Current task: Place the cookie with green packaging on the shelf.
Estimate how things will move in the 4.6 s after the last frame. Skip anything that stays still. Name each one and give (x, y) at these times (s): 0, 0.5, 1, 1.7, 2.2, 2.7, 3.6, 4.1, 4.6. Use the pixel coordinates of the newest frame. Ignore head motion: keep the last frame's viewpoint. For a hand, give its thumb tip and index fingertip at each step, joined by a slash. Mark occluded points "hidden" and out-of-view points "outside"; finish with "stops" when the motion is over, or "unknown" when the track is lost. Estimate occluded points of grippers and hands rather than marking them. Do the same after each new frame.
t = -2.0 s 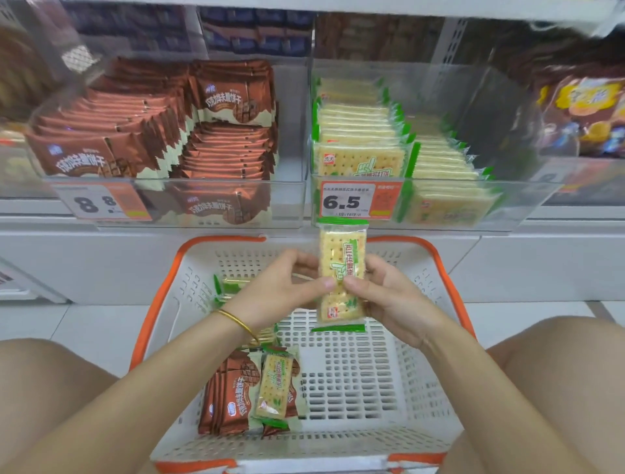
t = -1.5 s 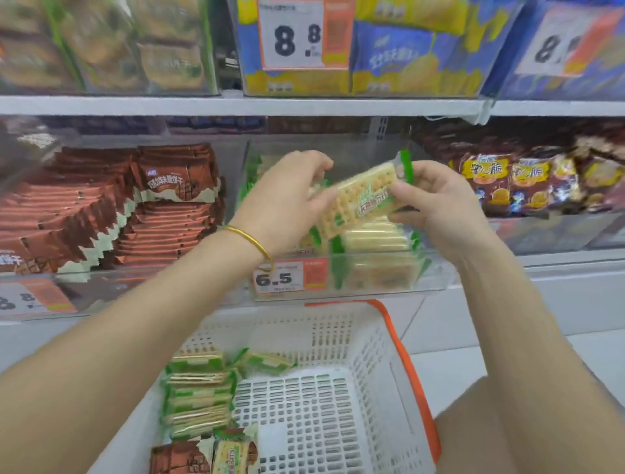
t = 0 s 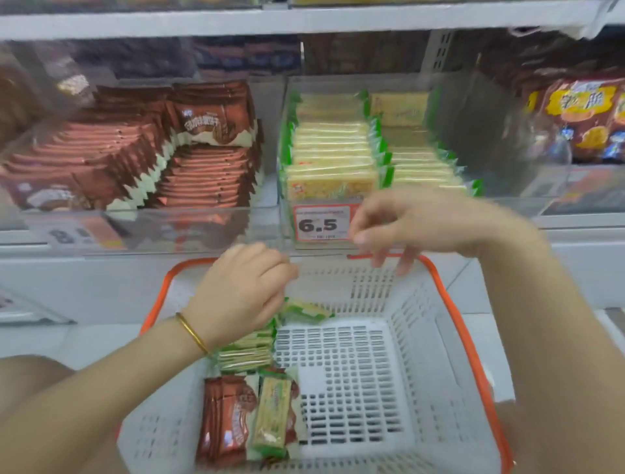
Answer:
green-edged cracker packet: (306, 312) (306, 312) (303, 321) (382, 237) (410, 112) (395, 114) (401, 110) stops
green-edged cracker packet: hidden hidden hidden hidden hidden hidden (233, 307) (236, 306) (292, 319)
left hand: (280, 279)/(287, 276) (253, 306)/(255, 300) (269, 296)/(270, 284) (359, 209)/(356, 205) (381, 134)/(364, 133) (378, 137)/(372, 136) (211, 306)/(207, 304) (223, 301)/(215, 301) (286, 340)/(295, 286)
right hand: (356, 240)/(355, 242) (308, 325)/(285, 297) (319, 312)/(312, 311) (399, 259)/(410, 230) (430, 100)/(449, 85) (416, 108)/(425, 87) (271, 317)/(270, 305) (260, 315)/(262, 305) (298, 306)/(306, 306)

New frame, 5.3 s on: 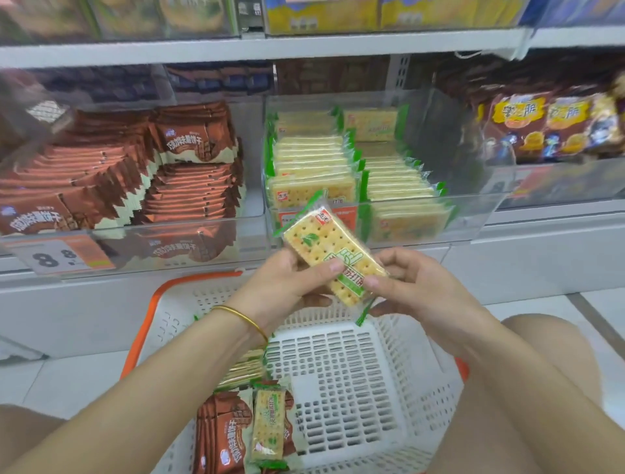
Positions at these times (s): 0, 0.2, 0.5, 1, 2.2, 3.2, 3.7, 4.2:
green-edged cracker packet: (332, 255) (383, 184) (432, 117) (373, 126) (368, 128) stops
green-edged cracker packet: hidden hidden hidden hidden (231, 320) (288, 314) (380, 216) (414, 102)
left hand: (342, 266)/(345, 255) (388, 195)/(388, 199) (366, 150)/(360, 141) (361, 150)/(345, 165) (202, 309)/(197, 308) (290, 325)/(300, 317) (379, 228)/(382, 221) (359, 153)/(343, 143)
right hand: (354, 284)/(360, 269) (410, 214)/(411, 200) (441, 126)/(454, 109) (389, 123)/(403, 100) (256, 328)/(252, 311) (333, 297)/(327, 293) (404, 200)/(401, 166) (422, 109)/(434, 102)

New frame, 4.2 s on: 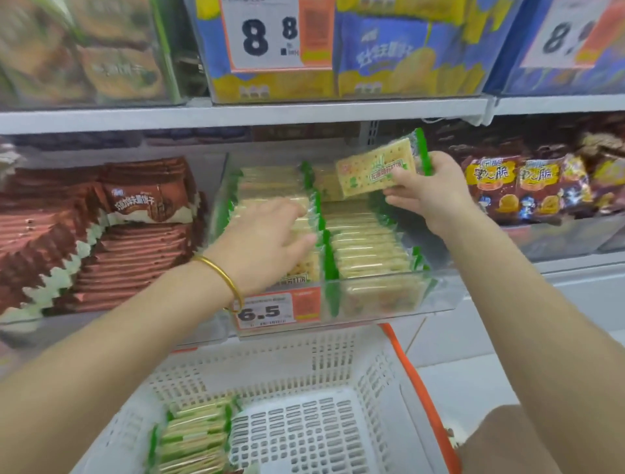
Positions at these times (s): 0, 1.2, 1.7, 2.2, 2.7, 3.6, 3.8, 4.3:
green-edged cracker packet: (381, 166) (342, 197) (342, 197) (342, 197) (342, 197) (342, 197) hidden hidden
green-edged cracker packet: hidden hidden (184, 469) (186, 469) (236, 405) (335, 274) (395, 192) (350, 197)
left hand: (320, 227)/(306, 210) (197, 375)/(215, 362) (136, 420)/(149, 403) (150, 424)/(160, 405) outside/(219, 392) (310, 284)/(319, 272) (300, 227)/(302, 218) (312, 233)/(312, 229)
right hand: (391, 172)/(403, 164) (283, 335)/(284, 336) (223, 462)/(219, 458) (227, 461)/(217, 457) (241, 387)/(246, 394) (369, 300)/(359, 284) (409, 189)/(421, 184) (364, 191)/(389, 173)

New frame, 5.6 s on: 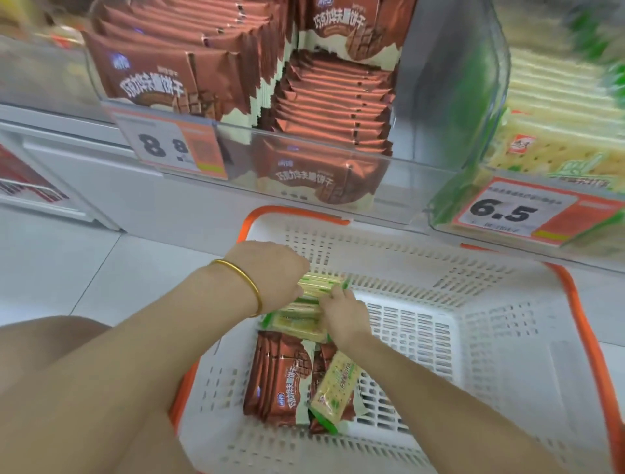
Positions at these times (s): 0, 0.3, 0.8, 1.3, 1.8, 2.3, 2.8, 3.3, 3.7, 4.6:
green-edged cracker packet: (303, 308) (352, 305) (461, 300) outside outside outside outside outside outside hidden
green-edged cracker packet: (336, 389) (336, 389) (336, 389) (336, 389) (336, 389) (336, 389) (336, 389) (334, 391) (485, 343) outside
left hand: (306, 275)/(303, 264) (327, 270)/(323, 266) (482, 310)/(477, 293) outside outside/(611, 119) outside/(618, 133) (342, 311)/(337, 314) (336, 313)/(332, 303) (440, 333)/(431, 316) outside
right hand: (334, 317)/(329, 310) (362, 306)/(359, 309) (543, 289)/(511, 311) outside outside outside (387, 332)/(381, 322) (337, 388)/(349, 360) (505, 336)/(487, 323) outside

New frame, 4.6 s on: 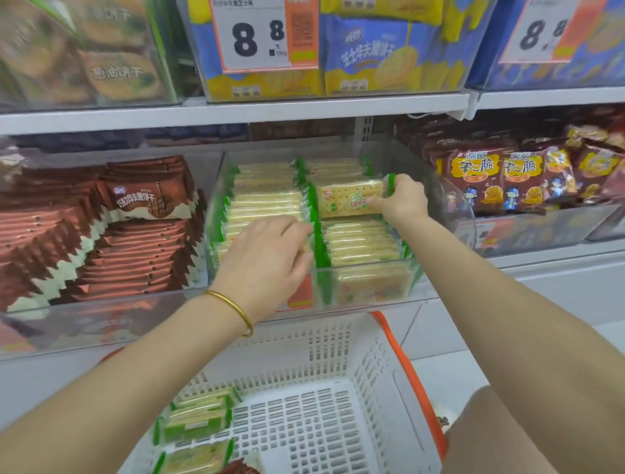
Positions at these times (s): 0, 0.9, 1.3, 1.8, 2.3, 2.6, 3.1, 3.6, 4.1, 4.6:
green-edged cracker packet: (194, 458) (194, 458) (185, 462) (248, 402) (310, 378) (344, 276) (355, 206) (349, 209) stops
left hand: (307, 248)/(309, 226) (147, 397)/(166, 392) (138, 395)/(150, 384) (243, 403)/(223, 349) (302, 356)/(304, 339) (315, 261)/(315, 243) (308, 246)/(309, 225) (284, 278)/(295, 260) (141, 407)/(146, 399) (148, 405)/(136, 411)
right hand: (367, 197)/(389, 185) (217, 447)/(223, 426) (243, 454)/(222, 443) (273, 392)/(275, 403) (354, 323)/(357, 348) (376, 286)/(381, 264) (373, 201)/(382, 187) (378, 204)/(407, 176) (224, 406)/(223, 393) (219, 418)/(224, 409)

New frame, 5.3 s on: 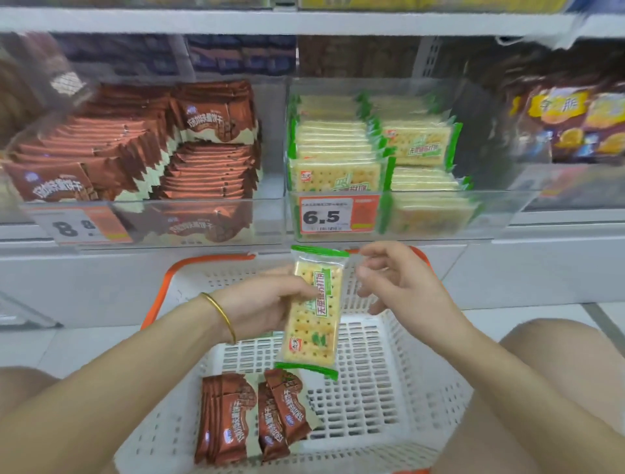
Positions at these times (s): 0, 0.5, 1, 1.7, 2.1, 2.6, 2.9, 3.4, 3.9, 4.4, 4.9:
green-edged cracker packet: (313, 311) (491, 140) (416, 149) (425, 151) (425, 151) (425, 151) (425, 151) (425, 151) hidden hidden hidden
green-edged cracker packet: hidden hidden hidden hidden (229, 311) (254, 312) (298, 301) (412, 227) (422, 157) (419, 160) (436, 157)
left hand: (325, 296)/(333, 285) (400, 128)/(398, 102) (381, 176)/(385, 146) (252, 285)/(260, 290) (209, 305)/(211, 299) (248, 328)/(244, 304) (310, 311)/(307, 295) (375, 228)/(368, 204) (378, 194)/(390, 161) (365, 199)/(382, 177) (223, 308)/(230, 310)
right hand: (357, 267)/(357, 249) (517, 147)/(550, 115) (435, 150)/(461, 145) (314, 265)/(309, 261) (274, 332)/(263, 315) (267, 323)/(277, 318) (309, 290)/(310, 308) (444, 234)/(451, 214) (451, 150)/(463, 131) (447, 150)/(485, 129) (295, 317)/(284, 308)

